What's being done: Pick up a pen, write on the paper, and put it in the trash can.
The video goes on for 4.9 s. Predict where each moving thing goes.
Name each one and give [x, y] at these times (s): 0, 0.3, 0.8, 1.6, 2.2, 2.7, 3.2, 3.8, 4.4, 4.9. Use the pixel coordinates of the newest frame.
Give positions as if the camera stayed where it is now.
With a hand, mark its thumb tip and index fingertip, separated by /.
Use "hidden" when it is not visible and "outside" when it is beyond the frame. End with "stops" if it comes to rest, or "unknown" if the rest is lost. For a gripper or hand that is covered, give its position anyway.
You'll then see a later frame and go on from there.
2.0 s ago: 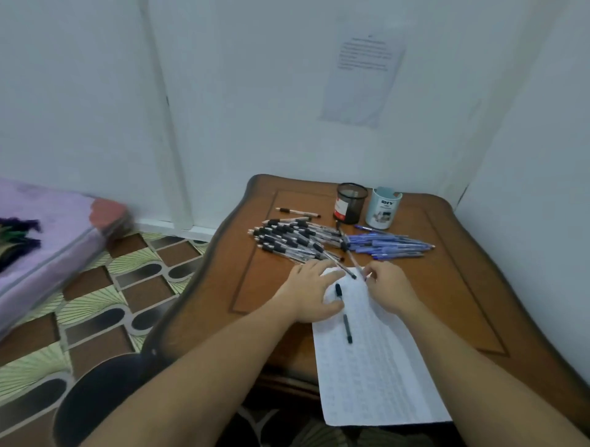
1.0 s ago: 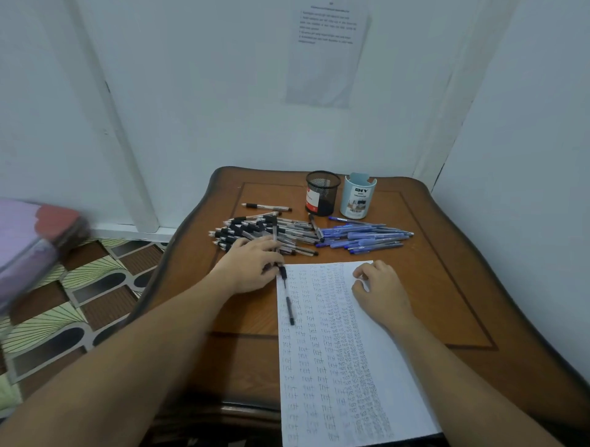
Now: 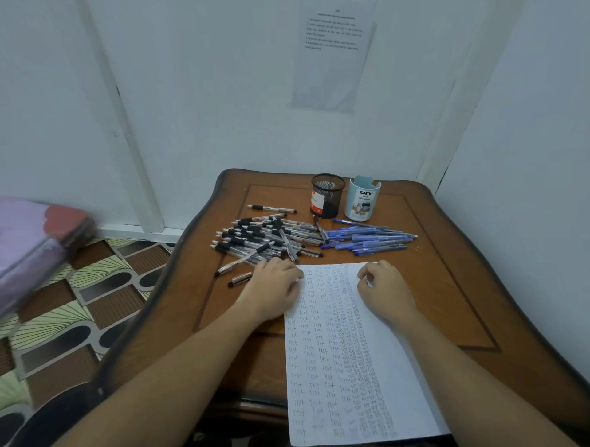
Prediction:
left hand: [299, 280]/[307, 272] [315, 296]/[312, 276] stops
right hand: [363, 278]/[358, 275] [379, 260]/[367, 248] [384, 235]/[380, 233] [400, 229]/[360, 243] [346, 261]/[356, 268] [350, 266]/[359, 270] [352, 266]/[361, 270] [352, 266]/[361, 269] [353, 266]/[364, 268] [361, 253]/[364, 260]

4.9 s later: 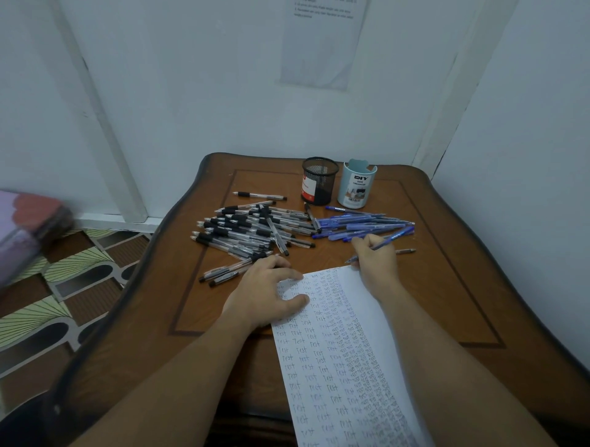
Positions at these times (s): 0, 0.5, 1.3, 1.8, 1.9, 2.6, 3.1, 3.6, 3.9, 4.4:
blue ballpoint pen: [383, 243] [374, 244] [368, 244] [388, 251] [393, 256] [442, 281] stops
whitish clear pen: [400, 252] [400, 252] [400, 252] [400, 252] [400, 252] [389, 261] [371, 255] [420, 258] [395, 263] [385, 258]
right hand: [355, 243]/[360, 251] [348, 256]/[356, 259] [358, 221]/[351, 238] [383, 241]/[369, 246] [388, 250]/[381, 252] [398, 244]/[394, 240] [388, 241]/[383, 236] [379, 239]/[374, 243] [354, 237]/[354, 255] [349, 261]/[357, 264]

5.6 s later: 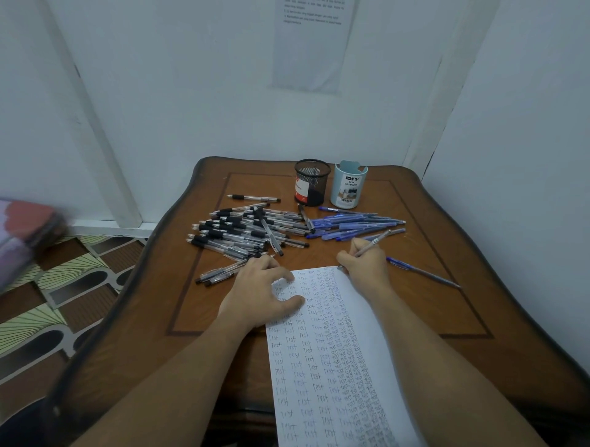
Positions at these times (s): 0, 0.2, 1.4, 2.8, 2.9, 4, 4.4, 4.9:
whitish clear pen: [368, 247] [369, 246] [339, 267] outside outside hidden hidden hidden
clear pen with light blue end: [384, 234] [384, 234] [384, 234] [384, 234] [384, 234] [384, 234] [374, 240] [376, 244]
left hand: [304, 293]/[296, 274] [304, 294]/[296, 274] [302, 286]/[298, 265] outside outside [308, 301]/[307, 283] [308, 299]/[304, 279] [307, 299]/[301, 271]
right hand: [342, 258]/[351, 261] [343, 257]/[353, 260] [337, 283]/[350, 282] outside outside [366, 256]/[359, 253] [368, 237]/[362, 233] [367, 235]/[372, 250]

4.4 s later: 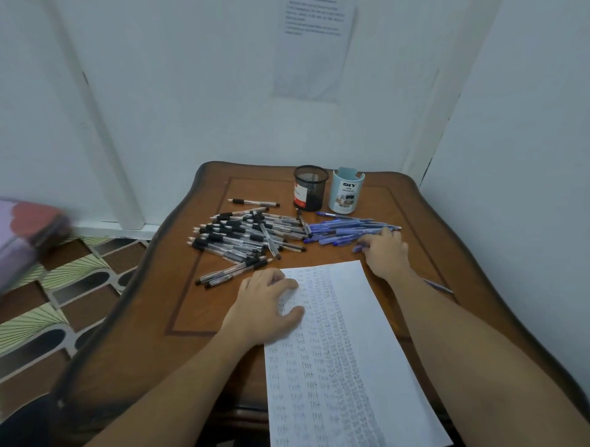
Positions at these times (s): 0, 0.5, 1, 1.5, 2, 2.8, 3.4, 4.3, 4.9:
clear pen with light blue end: [369, 245] [369, 249] [401, 284] [381, 269] [364, 255] [362, 250] [362, 248] [371, 249] [392, 270]
light blue pen cap: [358, 249] [360, 242] [379, 275] [374, 282] [378, 281] [386, 279] [386, 279] [386, 279] hidden
right hand: [363, 242]/[358, 238] [361, 240]/[367, 255] [382, 275]/[394, 270] [389, 254]/[376, 250] [325, 261]/[332, 261] [336, 258]/[340, 261] [337, 257]/[342, 259] [341, 235]/[344, 253] [377, 268]/[375, 259]

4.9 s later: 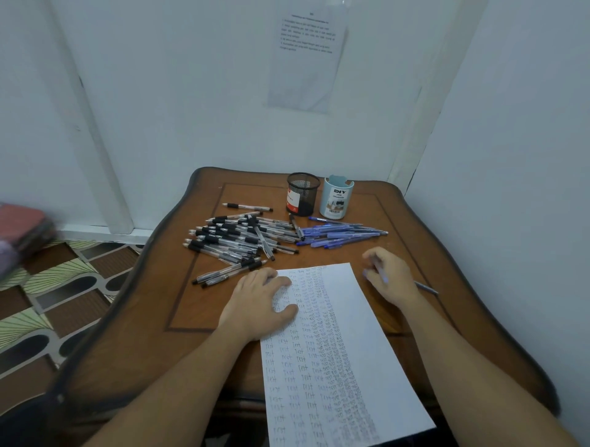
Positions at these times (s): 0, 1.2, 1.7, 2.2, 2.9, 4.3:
clear pen with light blue end: [380, 270] [343, 282] [321, 282] [318, 277] [405, 288] hidden
light blue pen cap: hidden [292, 285] [293, 284] [291, 280] [387, 278] hidden
left hand: [296, 301]/[292, 278] [284, 284]/[286, 283] [283, 283]/[288, 275] [283, 285]/[286, 270] [289, 291]/[285, 279] [292, 297]/[285, 281]
right hand: [366, 269]/[364, 261] [327, 277]/[327, 278] [321, 270]/[307, 281] [319, 270]/[322, 276] [420, 288]/[414, 287] [346, 211]/[356, 236]

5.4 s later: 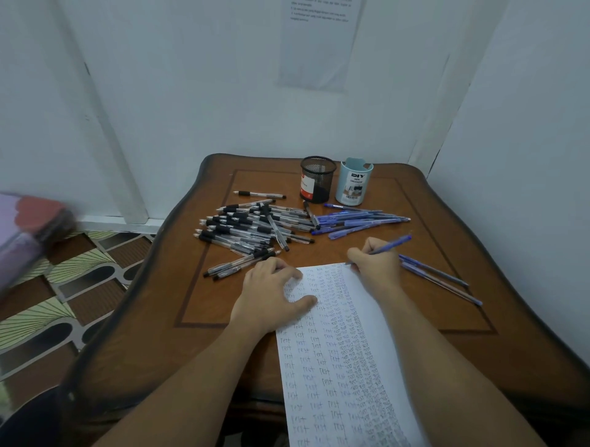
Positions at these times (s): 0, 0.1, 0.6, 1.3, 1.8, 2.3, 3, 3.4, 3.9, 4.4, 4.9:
blue ballpoint pen: [385, 247] [383, 248] [381, 246] [381, 246] [384, 245] [393, 243] [432, 257] [425, 265] [446, 276] stops
light blue capped pen: hidden hidden hidden hidden [367, 224] [367, 224] [367, 224] [367, 224] [357, 226] [355, 212] [400, 271]
right hand: [348, 258]/[359, 263] [347, 258]/[358, 263] [350, 258]/[363, 261] [351, 256]/[363, 260] [353, 257]/[366, 260] [396, 220]/[376, 231] [423, 260]/[431, 263] [422, 265]/[424, 263] [358, 234]/[343, 222] [357, 212]/[353, 214] [388, 258]/[397, 268]

